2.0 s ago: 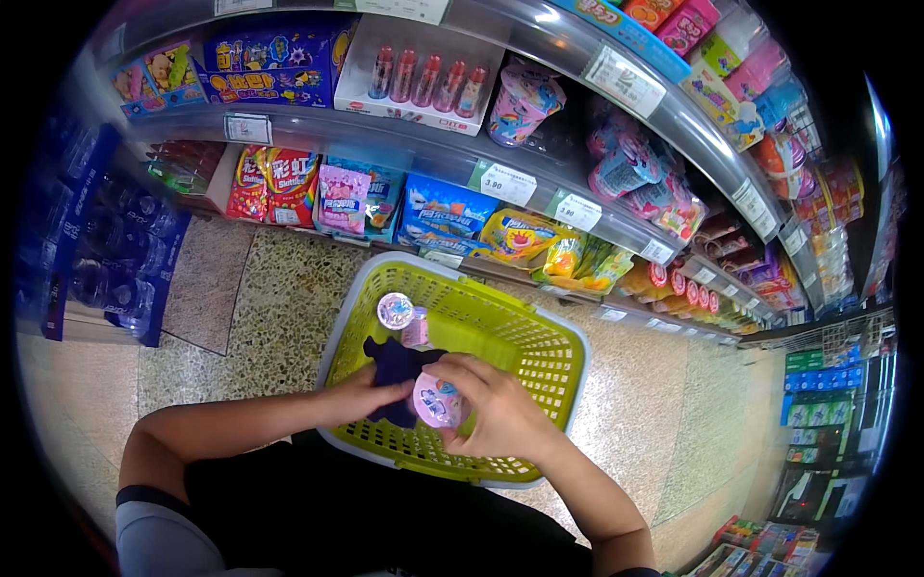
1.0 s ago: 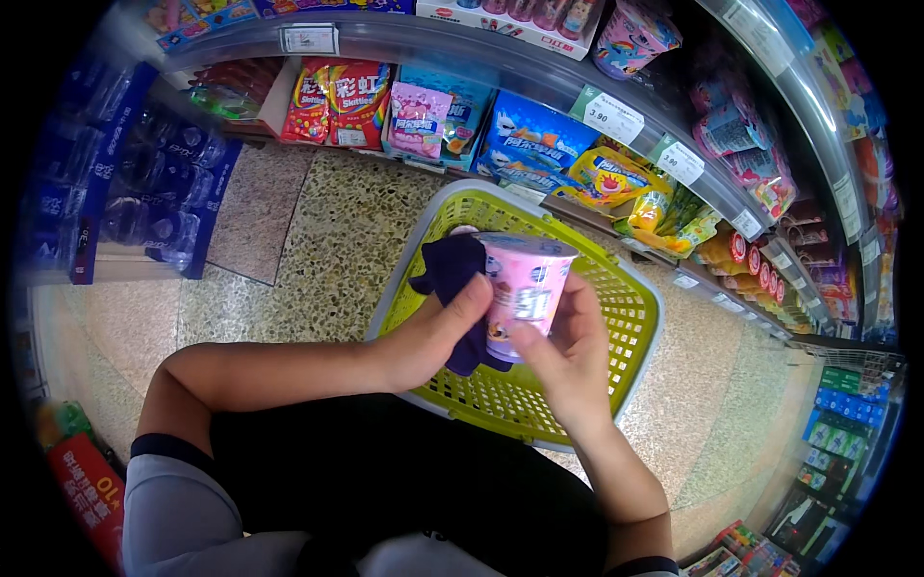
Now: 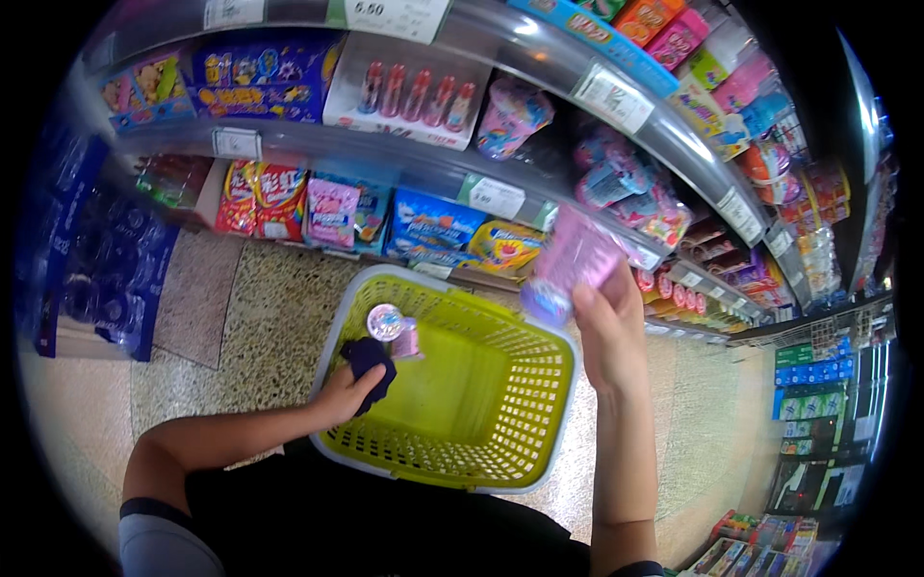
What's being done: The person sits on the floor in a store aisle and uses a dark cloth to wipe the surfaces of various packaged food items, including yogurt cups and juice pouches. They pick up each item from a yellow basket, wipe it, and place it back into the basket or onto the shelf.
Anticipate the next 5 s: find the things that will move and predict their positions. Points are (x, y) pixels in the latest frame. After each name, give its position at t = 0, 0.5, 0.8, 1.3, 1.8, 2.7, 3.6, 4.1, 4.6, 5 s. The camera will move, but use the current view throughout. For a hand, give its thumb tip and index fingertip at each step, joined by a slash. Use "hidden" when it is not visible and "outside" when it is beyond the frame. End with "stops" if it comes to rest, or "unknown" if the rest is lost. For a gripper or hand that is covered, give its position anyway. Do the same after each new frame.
dark purple cloth: (370, 368) (382, 374) (388, 381) (386, 378) (384, 374) (395, 381) (394, 329) (420, 360) (393, 353) (376, 425)
pink cartoon cup: (384, 322) (384, 322) (384, 322) (384, 322) (384, 322) (407, 331) (432, 374) (434, 419) (453, 365) (403, 388)
left hand: (383, 366)/(389, 371) (398, 392)/(400, 394) (403, 393)/(400, 399) (407, 393)/(399, 400) (400, 383)/(393, 396) (408, 389)/(402, 393) (412, 386)/(423, 353) (423, 421)/(422, 352) (405, 377)/(425, 346) (376, 334)/(425, 356)
right hand: (570, 285)/(581, 235) (571, 115)/(603, 96) (563, 86)/(578, 73) (589, 77)/(573, 73) (533, 288)/(530, 283) (403, 360)/(424, 325) (408, 403)/(432, 355) (413, 424)/(422, 376) (408, 402)/(465, 326) (401, 425)/(422, 345)

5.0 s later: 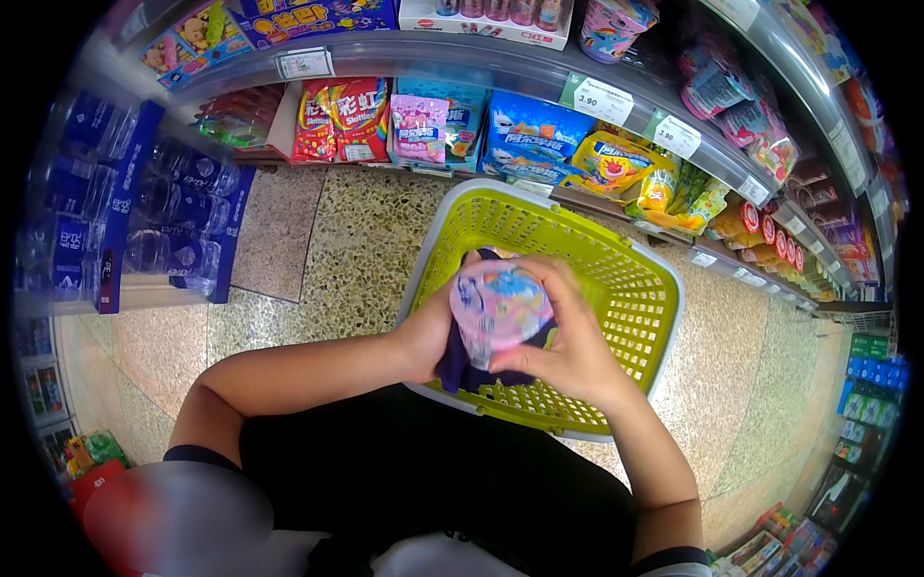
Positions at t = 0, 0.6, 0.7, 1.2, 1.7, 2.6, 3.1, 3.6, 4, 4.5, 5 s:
dark purple cloth: (465, 353) (458, 289) (456, 278) (493, 313) (471, 306) (460, 312) (464, 315) (452, 311) (470, 308) (536, 314) (531, 305)
pink cartoon cup: (500, 309) (513, 299) (512, 292) (745, 81) (703, 61) hidden hidden hidden hidden hidden hidden
pink cartoon cup: (493, 255) (493, 255) (493, 255) (493, 255) (493, 255) (493, 255) (493, 255) (496, 262) (508, 294) (559, 332) (559, 283)
left hand: (470, 248)/(525, 276) (465, 244)/(515, 256) (467, 251)/(500, 259) (498, 292)/(509, 290) (490, 297)/(498, 302) (482, 304)/(485, 315) (486, 306)/(488, 316) (468, 293)/(470, 306) (476, 293)/(486, 293) (558, 308)/(549, 310) (534, 249)/(557, 268)
right hand: (493, 354)/(523, 260) (511, 327)/(544, 237) (504, 328)/(540, 240) (686, 106)/(740, 70) (662, 61)/(741, 54) (664, 4)/outside (683, 22)/(689, 4) (509, 281)/(520, 247) (520, 311)/(527, 276) (555, 359)/(578, 302) (577, 319)/(579, 305)

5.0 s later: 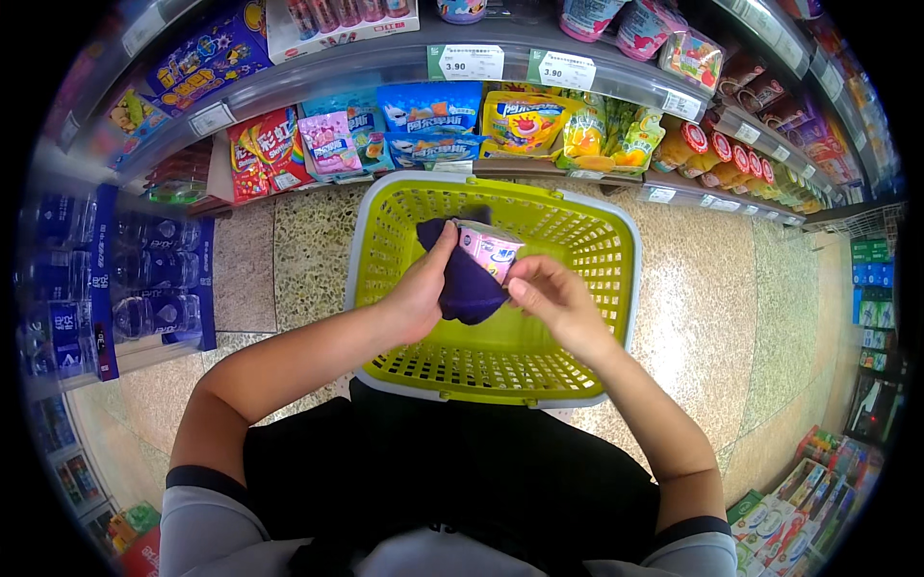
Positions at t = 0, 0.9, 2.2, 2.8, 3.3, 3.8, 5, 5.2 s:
dark purple cloth: (466, 281) (424, 195) (438, 312) (435, 316) (434, 319) (415, 319) (558, 258) (571, 233)
pink cartoon cup: (488, 252) (499, 280) (577, 15) outside outside outside stops
yellow-green shopping basket: (494, 288) (494, 288) (494, 288) (494, 288) (494, 288) (495, 292) (551, 289) (551, 289)
green and orange juice pouch: (635, 143) (635, 143) (635, 143) (635, 143) (635, 143) (635, 143) (654, 146) (665, 253)
left hand: (452, 226)/(486, 238) (469, 294)/(480, 269) (462, 313)/(462, 302) (457, 315)/(461, 304) (453, 317)/(454, 308) (428, 313)/(437, 304) (545, 241)/(551, 227) (563, 245)/(564, 215)
right hand: (506, 283)/(510, 269) (481, 310)/(492, 245) (527, 66)/outside (514, 0)/outside outside (621, 241)/(642, 219) (677, 170)/(683, 167) (716, 244)/(702, 226)

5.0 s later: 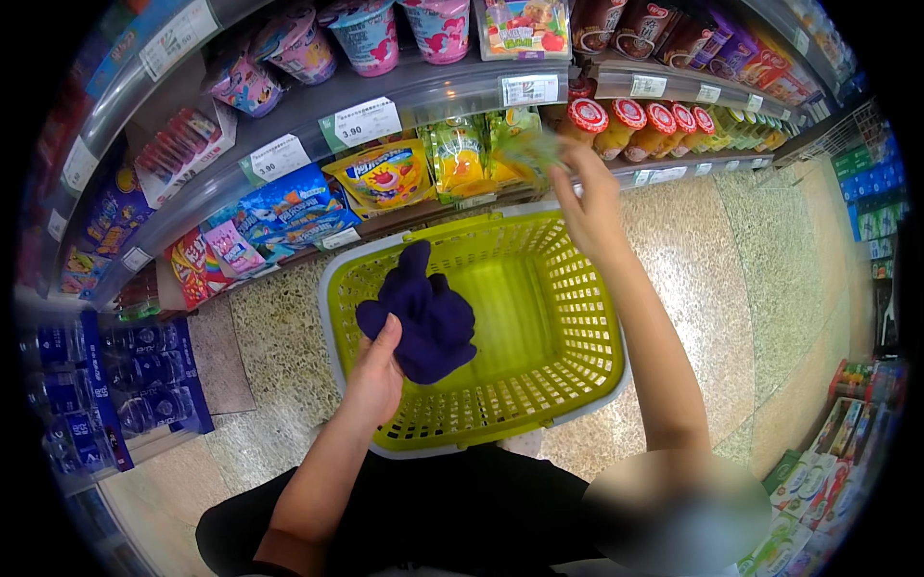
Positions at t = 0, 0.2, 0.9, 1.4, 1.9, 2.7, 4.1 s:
dark purple cloth: (422, 317) (415, 294) (413, 306) (398, 337) (445, 336) (436, 330) (390, 327)
green and orange juice pouch: (523, 149) (548, 277) (462, 356) (458, 328) (477, 288) (491, 318) (487, 311)
left hand: (393, 309)/(416, 284) (400, 313)/(411, 274) (420, 312)/(447, 293) (437, 327)/(434, 308) (465, 374)/(472, 328) (456, 340)/(458, 306) (389, 303)/(398, 299)
right hand: (552, 168)/(560, 160) (605, 250)/(586, 231) (494, 327)/(462, 317) (488, 330)/(487, 340) (491, 319)/(478, 280) (513, 300)/(495, 298) (533, 257)/(544, 244)

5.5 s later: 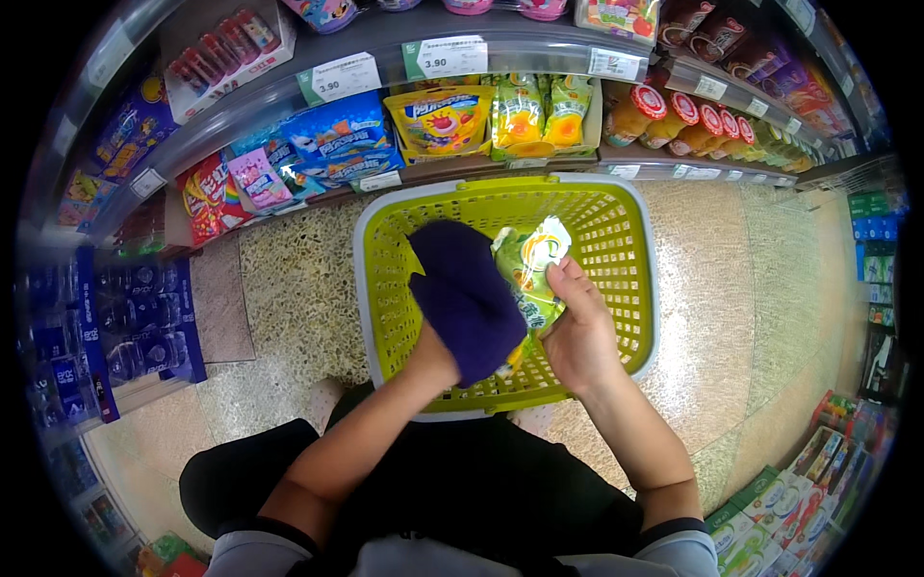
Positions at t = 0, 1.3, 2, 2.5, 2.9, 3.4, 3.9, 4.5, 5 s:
dark purple cloth: (466, 299) (442, 324) (454, 311) (399, 285) (418, 287) (436, 295) stops
green and orange juice pouch: (531, 281) (519, 269) (497, 292) (547, 270) (563, 288) (556, 292) stops
left hand: (502, 296)/(493, 244) (474, 270)/(496, 263) (484, 297)/(475, 284) (406, 252)/(408, 255) (422, 244)/(435, 252) (474, 310)/(461, 274) (471, 292)/(451, 282) (477, 302)/(449, 288) (476, 317)/(457, 295)
right hand: (551, 260)/(540, 258) (549, 265)/(525, 252) (508, 299)/(493, 296) (566, 262)/(553, 265) (576, 284)/(583, 272) (569, 116)/(591, 109) (585, 131)/(605, 117) (603, 130)/(606, 131) (599, 136)/(607, 135)

